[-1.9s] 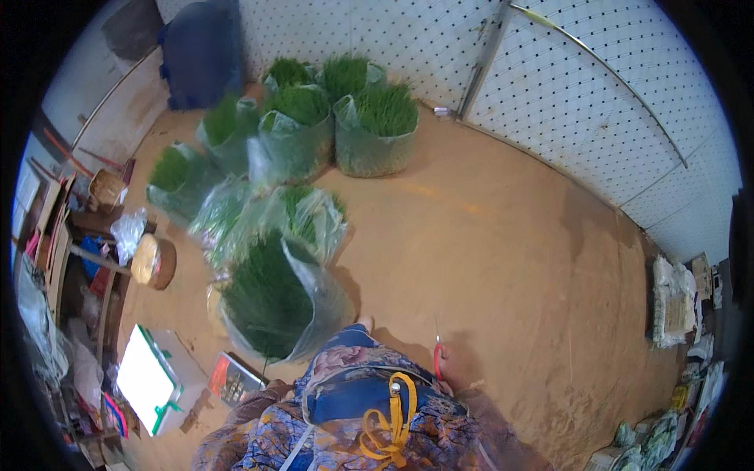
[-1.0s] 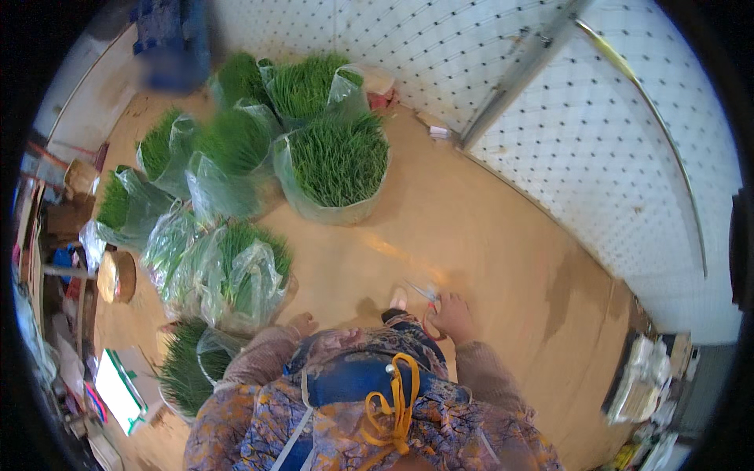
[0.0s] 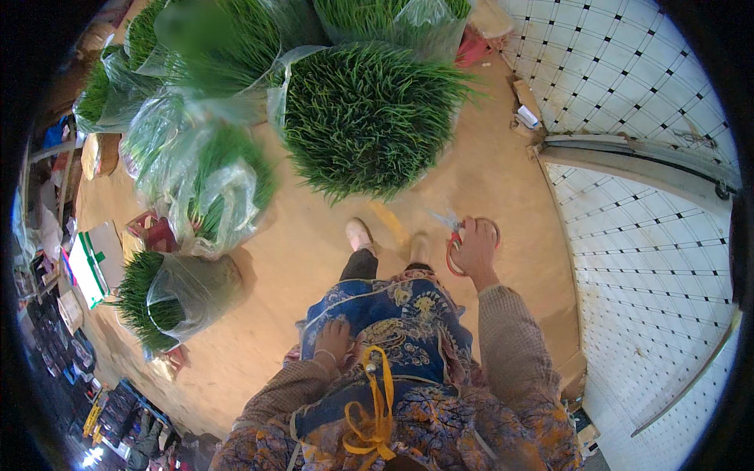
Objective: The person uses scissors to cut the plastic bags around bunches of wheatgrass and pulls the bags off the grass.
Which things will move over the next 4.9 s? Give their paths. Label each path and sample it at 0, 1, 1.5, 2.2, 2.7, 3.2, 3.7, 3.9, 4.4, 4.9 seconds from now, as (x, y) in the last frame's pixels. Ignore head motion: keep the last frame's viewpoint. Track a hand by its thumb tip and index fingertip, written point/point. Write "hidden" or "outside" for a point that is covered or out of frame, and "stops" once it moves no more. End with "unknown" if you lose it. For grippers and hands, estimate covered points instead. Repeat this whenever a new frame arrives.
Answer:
red-handled scissors: (458, 234) (460, 169) (465, 161) (503, 153) (507, 109) (473, 70) (415, 62) (455, 59) (412, 49) (374, 58)
clear plastic bag of wheatgrass: (363, 118) (363, 118) (363, 118) (363, 118) (363, 118) (363, 118) (363, 118) (363, 118) (363, 118) (341, 101)
left hand: (349, 341)/(345, 324) (441, 333)/(430, 318) (439, 315)/(427, 307) (427, 313)/(420, 306) (420, 312)/(414, 303) (421, 302)/(416, 294) (462, 279)/(452, 275) (473, 275)/(464, 269) (444, 247)/(434, 236) (291, 109)/(276, 92)
right hand: (454, 237)/(466, 224) (464, 175)/(463, 162) (465, 167)/(470, 156) (497, 155)/(500, 149) (501, 110)/(509, 107) (463, 79)/(476, 70) (410, 69)/(416, 54) (446, 68)/(455, 56) (408, 58)/(410, 40) (377, 67)/(375, 50)

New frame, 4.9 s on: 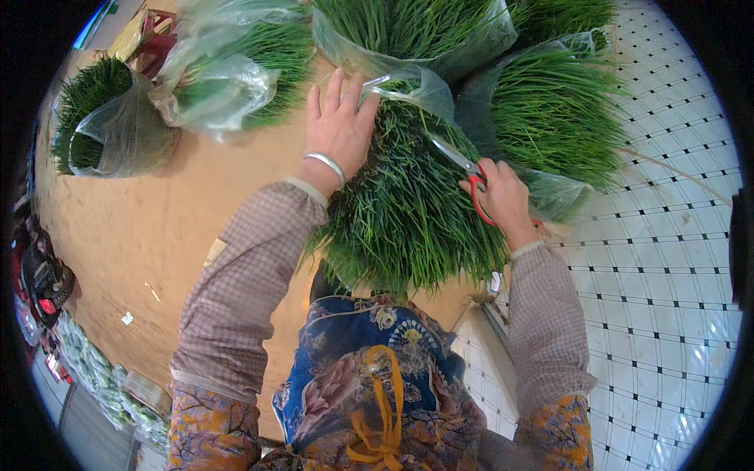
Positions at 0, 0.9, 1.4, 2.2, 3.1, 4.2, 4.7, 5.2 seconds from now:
red-handled scissors: (474, 173) (459, 84) (466, 88) (482, 134) (437, 116) (386, 147) (393, 138) (358, 173)
clear plastic bag of wheatgrass: (401, 135) (422, 133) (421, 132) (411, 162) stops
left hand: (364, 123)/(376, 93) (389, 98)/(419, 96) (400, 104)/(426, 94) (320, 117)/(318, 108) (350, 343)/(342, 324) (362, 337)/(352, 323) (382, 350)/(372, 337) (385, 352)/(375, 339)
right hand: (466, 183)/(483, 169) (432, 94)/(452, 75) (454, 92)/(467, 75) (482, 142)/(483, 113) (452, 122)/(449, 107) (391, 162)/(394, 138) (389, 153)/(404, 131) (367, 190)/(362, 160)

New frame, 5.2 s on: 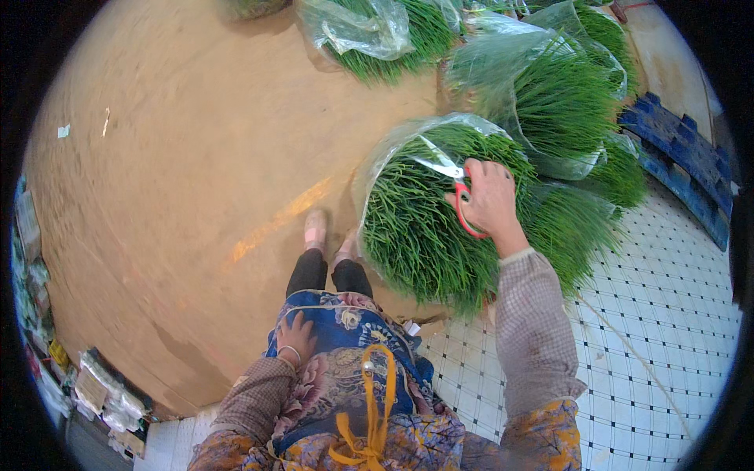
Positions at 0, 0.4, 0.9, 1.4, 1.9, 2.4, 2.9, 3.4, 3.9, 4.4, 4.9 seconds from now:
red-handled scissors: (458, 177) (471, 182) (471, 200) (477, 220) (460, 232) (445, 216) (472, 256) (475, 259) (479, 249) (483, 202) (513, 239)
right hand: (452, 193)/(470, 172) (459, 195)/(480, 177) (464, 217)/(478, 190) (464, 233)/(483, 215) (452, 238)/(471, 227) (450, 227)/(459, 208) (471, 265)/(481, 246) (470, 265)/(481, 252) (472, 253)/(487, 242) (475, 213)/(496, 201) (499, 243)/(523, 230)

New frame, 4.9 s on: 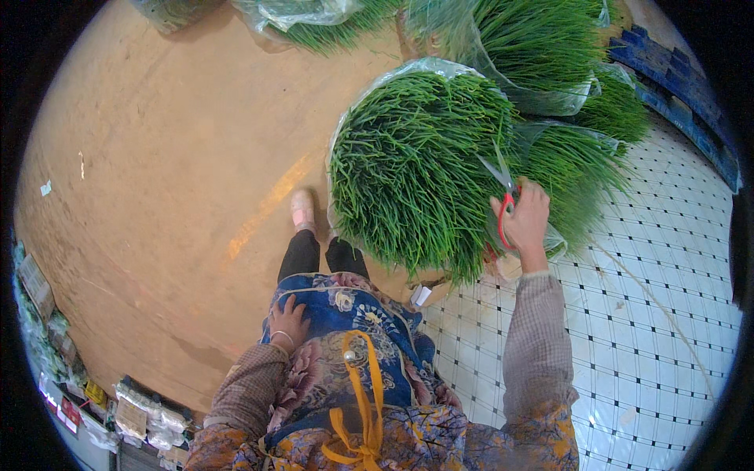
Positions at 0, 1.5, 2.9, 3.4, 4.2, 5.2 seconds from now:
red-handled scissors: (509, 190) (504, 142) (522, 179) (508, 219) (482, 232) (469, 252)
right hand: (494, 196)/(520, 179) (498, 147)/(515, 147) (511, 182)/(531, 169) (498, 225)/(515, 212) (477, 242)/(492, 224) (459, 260)/(474, 248)

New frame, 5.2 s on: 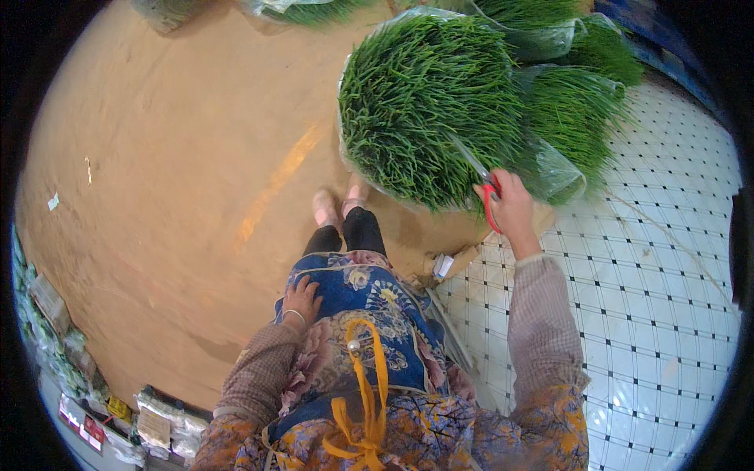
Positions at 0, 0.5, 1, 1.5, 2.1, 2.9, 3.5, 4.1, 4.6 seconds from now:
red-handled scissors: (488, 183) (437, 187) (505, 261) (582, 186) (537, 220) (545, 225) (534, 222) (545, 237) (553, 228)
clear plastic bag of wheatgrass: (563, 135) (563, 135) (563, 135) (563, 135) (550, 166) (526, 161) (537, 146) stops
left hand: (318, 300)/(314, 285) (306, 299)/(305, 283) (322, 286)/(319, 273) (548, 191)/(561, 174) (507, 223)/(515, 209) (477, 218)/(491, 198) (416, 287)/(410, 268) (421, 292)/(415, 278) (418, 288)/(413, 275)
right hand: (480, 192)/(492, 178) (437, 200)/(450, 193) (495, 264)/(502, 264) (579, 190)/(581, 189) (532, 227)/(543, 215) (537, 234)/(550, 222) (527, 222)/(535, 220) (536, 235)/(548, 232) (547, 225)/(553, 226)

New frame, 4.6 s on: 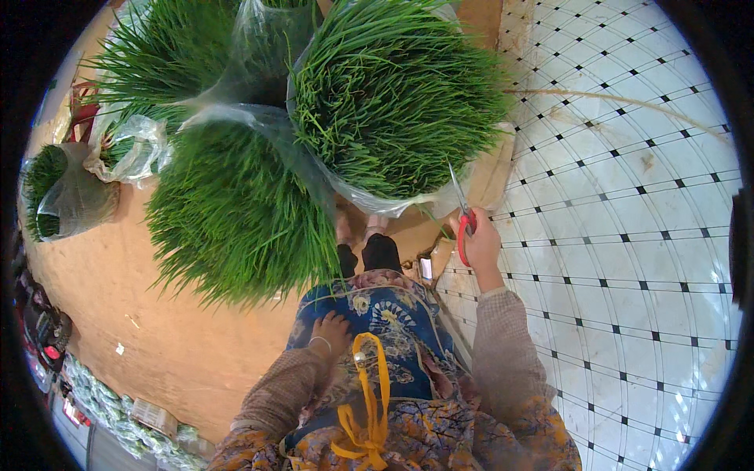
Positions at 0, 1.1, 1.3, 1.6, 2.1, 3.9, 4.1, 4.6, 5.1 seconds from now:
red-handled scissors: (465, 214) (472, 163) (495, 215) (496, 159) (501, 177) (522, 118) (515, 99) (527, 102) (516, 97)
left hand: (349, 336)/(346, 323) (353, 333)/(352, 321) (355, 333)/(354, 321) (353, 335)/(353, 323) (361, 334)/(359, 321) (368, 318)/(349, 294) stops
right hand: (449, 219)/(469, 209) (457, 172)/(475, 168) (476, 215)/(496, 208) (483, 164)/(505, 161) (494, 178)/(512, 172) (506, 119)/(521, 117) (498, 110)/(519, 93) (509, 103)/(524, 101) (501, 103)/(517, 97)

